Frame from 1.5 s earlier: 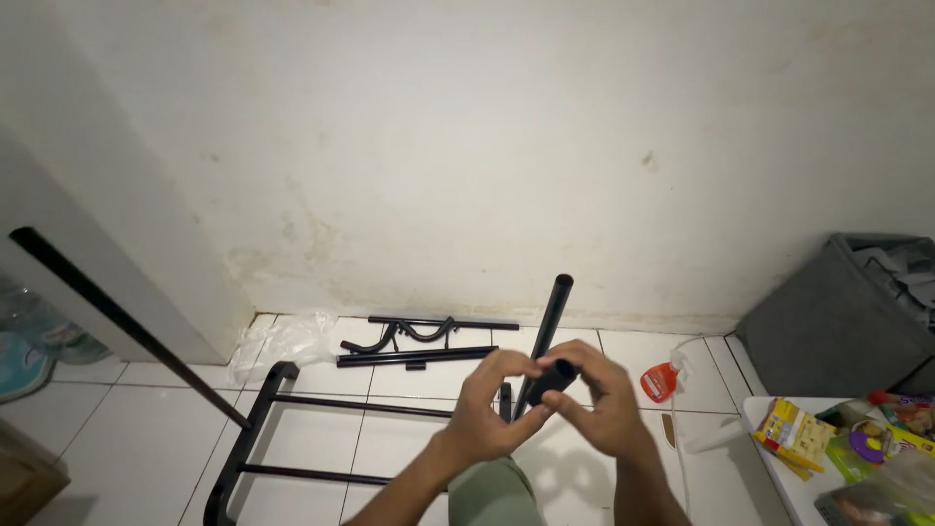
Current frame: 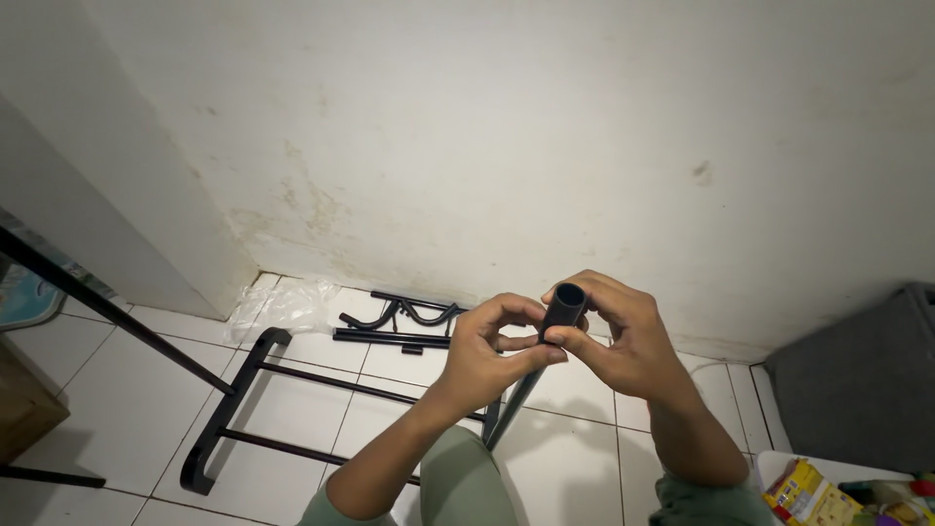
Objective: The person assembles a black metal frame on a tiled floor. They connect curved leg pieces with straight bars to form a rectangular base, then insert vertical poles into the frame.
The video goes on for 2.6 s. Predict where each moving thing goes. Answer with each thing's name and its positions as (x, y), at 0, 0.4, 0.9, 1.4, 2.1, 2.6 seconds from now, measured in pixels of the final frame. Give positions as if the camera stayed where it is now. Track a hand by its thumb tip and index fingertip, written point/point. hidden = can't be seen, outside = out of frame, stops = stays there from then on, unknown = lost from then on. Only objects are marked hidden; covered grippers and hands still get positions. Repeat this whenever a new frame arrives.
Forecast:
short black connector tube: (562, 313) (560, 322) (562, 327) (568, 338) stops
left hand: (555, 349)/(546, 319) (554, 350)/(548, 322) (555, 359)/(556, 312) (564, 381)/(553, 332) (571, 375)/(558, 329) (563, 379)/(564, 374)
right hand: (550, 336)/(551, 307) (566, 349)/(550, 288) (569, 349)/(545, 286) (582, 356)/(547, 309) (599, 349)/(537, 315) (579, 370)/(565, 339)

